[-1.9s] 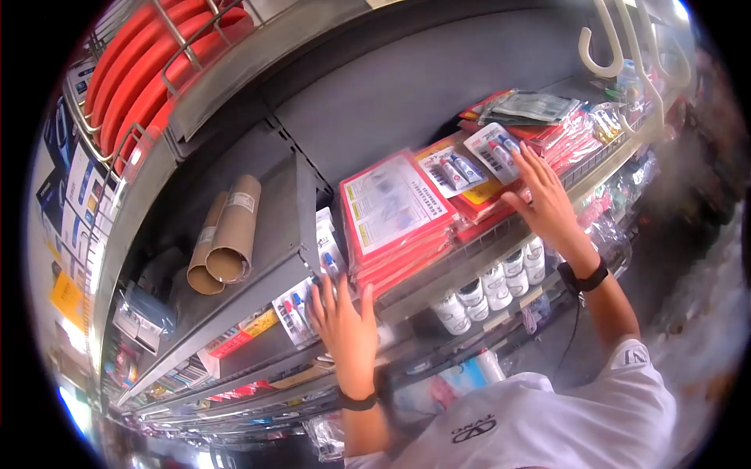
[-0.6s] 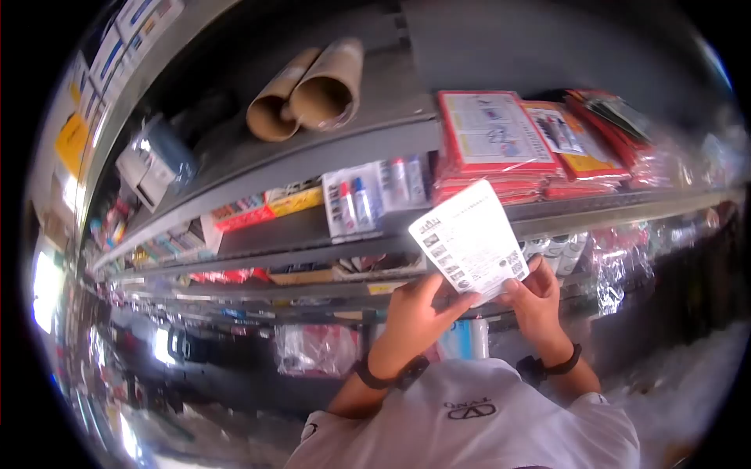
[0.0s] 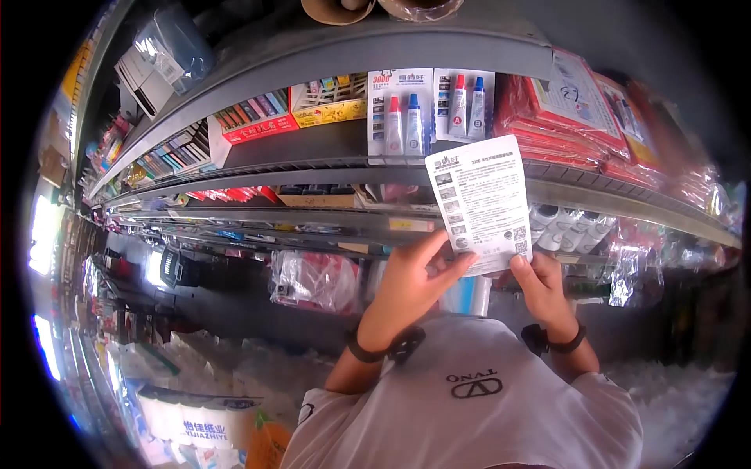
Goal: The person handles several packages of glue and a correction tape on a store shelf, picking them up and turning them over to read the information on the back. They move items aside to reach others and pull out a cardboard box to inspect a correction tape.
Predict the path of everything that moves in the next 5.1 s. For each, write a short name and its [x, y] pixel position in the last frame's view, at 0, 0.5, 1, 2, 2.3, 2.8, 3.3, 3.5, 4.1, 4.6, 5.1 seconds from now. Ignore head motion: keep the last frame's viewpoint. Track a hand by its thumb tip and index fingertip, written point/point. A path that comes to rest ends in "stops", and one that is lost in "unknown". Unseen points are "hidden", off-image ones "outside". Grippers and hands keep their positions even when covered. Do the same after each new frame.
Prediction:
AB glue blister pack: [480, 205] [492, 204] [502, 201] [447, 184] [449, 198] [449, 195] [437, 178] [437, 176] [422, 186] [419, 199] [413, 193]
AB glue blister pack: [624, 115] [624, 115] [624, 115] [624, 114] [622, 115] [658, 167] [595, 168] [584, 166] [583, 171] [581, 181] [563, 196]
left hand: [475, 259]/[466, 237] [480, 254]/[468, 230] [494, 271]/[478, 219] [444, 244]/[436, 198] [414, 242]/[422, 213] [387, 219]/[419, 200] [415, 231]/[421, 196] [408, 235]/[412, 193] [330, 229]/[401, 200] [338, 223]/[405, 202] [438, 278]/[400, 227]
right hand: [512, 261]/[495, 263] [516, 260]/[501, 257] [522, 260]/[505, 258] [642, 134]/[640, 127] [629, 139]/[631, 123] [672, 200]/[676, 187] [631, 221]/[632, 196] [618, 221]/[620, 192] [618, 222]/[620, 194] [643, 229]/[615, 194] [562, 272]/[600, 241]

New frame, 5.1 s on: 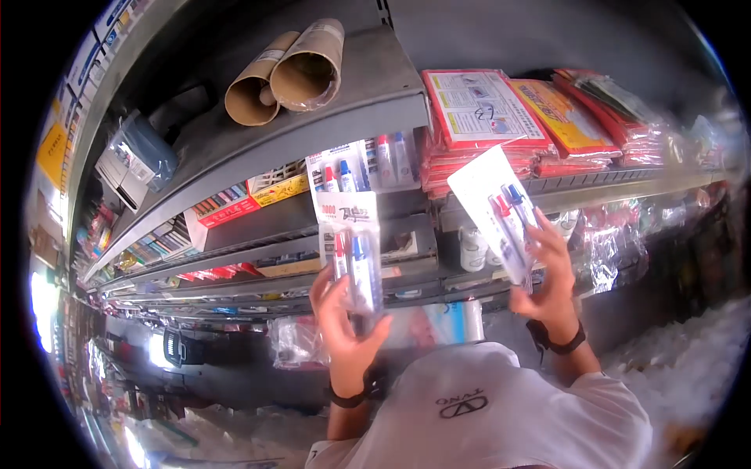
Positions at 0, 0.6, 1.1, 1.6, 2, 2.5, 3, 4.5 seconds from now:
AB glue blister pack: [351, 250] [337, 251] [324, 236] [366, 202] [372, 173] [367, 176] [334, 186] [333, 183]
AB glue blister pack: [501, 211] [507, 211] [550, 189] [553, 200] [567, 206] [551, 205] [420, 216] [376, 175]
left hand: [391, 315]/[345, 280] [296, 315]/[312, 264] [288, 288]/[325, 241] [393, 238]/[360, 202] [426, 185]/[399, 151] [437, 198]/[418, 167] [354, 217]/[341, 196] [361, 228]/[345, 194]
right hand: [507, 283]/[531, 244] [510, 274]/[526, 247] [600, 230]/[569, 203] [602, 239]/[572, 210] [604, 244]/[581, 219] [590, 245]/[565, 219] [477, 247]/[469, 223] [384, 191]/[382, 157]

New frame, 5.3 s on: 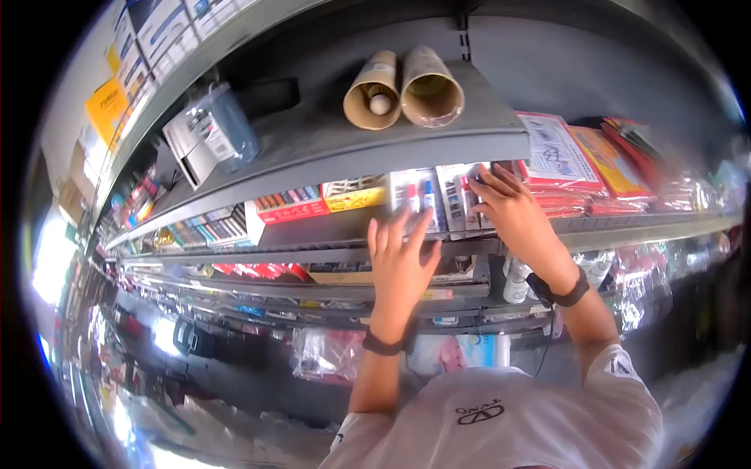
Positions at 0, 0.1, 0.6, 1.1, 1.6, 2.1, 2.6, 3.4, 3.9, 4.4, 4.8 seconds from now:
open cardboard box: [452, 269] [452, 269] [452, 269] [452, 269] [452, 269] [427, 269] [440, 273] [439, 285] [440, 295] [435, 308] [433, 301]
left hand: [435, 242]/[431, 212] [435, 243]/[430, 212] [337, 327]/[328, 306] [314, 370]/[318, 362] [281, 368]/[291, 364] [405, 329]/[407, 313] [390, 325]/[380, 310] [397, 294]/[388, 295] [395, 328]/[390, 324] [387, 335]/[377, 333] [369, 306]/[367, 318]
right hand: [482, 209]/[477, 183] [479, 205]/[477, 180] [481, 286]/[475, 245] [398, 377]/[369, 354] [432, 376]/[413, 355] [453, 276]/[456, 270] [469, 284]/[468, 278] [479, 314]/[473, 306] [500, 288]/[514, 302] [497, 327]/[510, 335] [494, 308]/[505, 317]

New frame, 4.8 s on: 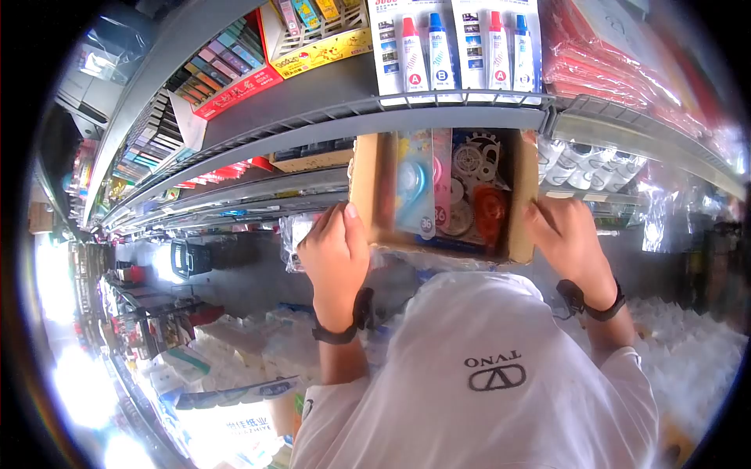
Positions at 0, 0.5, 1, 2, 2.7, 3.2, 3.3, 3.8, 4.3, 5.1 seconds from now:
red correction tape pack: [386, 188] [386, 188] [386, 188] [386, 188] [386, 188] [387, 205] [394, 212] [468, 221] [309, 243] [260, 211]
blue correction tape pack: [414, 183] [414, 183] [414, 183] [414, 183] [414, 183] [414, 183] [414, 183] [414, 183] [414, 183] [393, 233]
left hand: [351, 208]/[350, 224] [381, 260]/[374, 271] [394, 266]/[373, 279] [383, 271]/[370, 275] [330, 250]/[344, 270] [348, 269]/[342, 274] [344, 278]/[338, 282] [404, 299]/[395, 250] [328, 262]/[330, 230] [226, 256]/[259, 216]
right hand: [532, 212]/[545, 226] [538, 232]/[554, 242] [527, 234]/[552, 249] [531, 233]/[538, 249] [552, 271]/[560, 291] [409, 249]/[431, 246] [412, 247]/[431, 242] [495, 274]/[484, 264] [503, 312]/[496, 292] [445, 273]/[453, 264]

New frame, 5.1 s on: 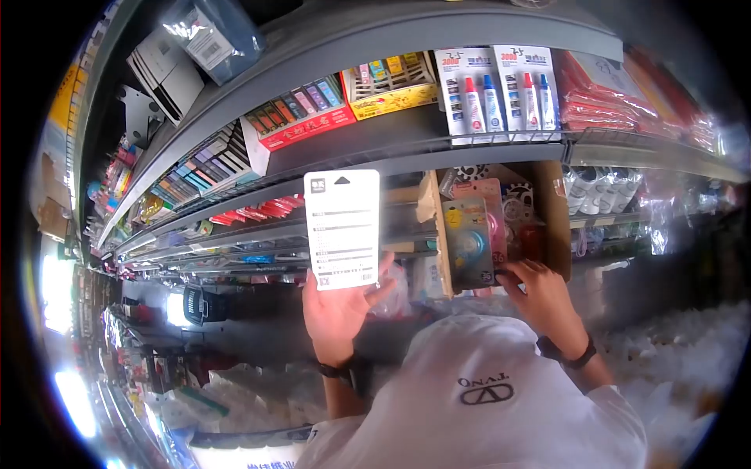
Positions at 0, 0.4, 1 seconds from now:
red correction tape pack: [343, 230] [339, 245] [374, 248]
blue correction tape pack: [468, 243] [467, 243] [519, 208]
left hand: [306, 269]/[342, 234] [300, 270]/[342, 242] [351, 301]/[393, 238]
right hand: [504, 280]/[509, 273] [481, 276]/[494, 270] [539, 259]/[538, 256]

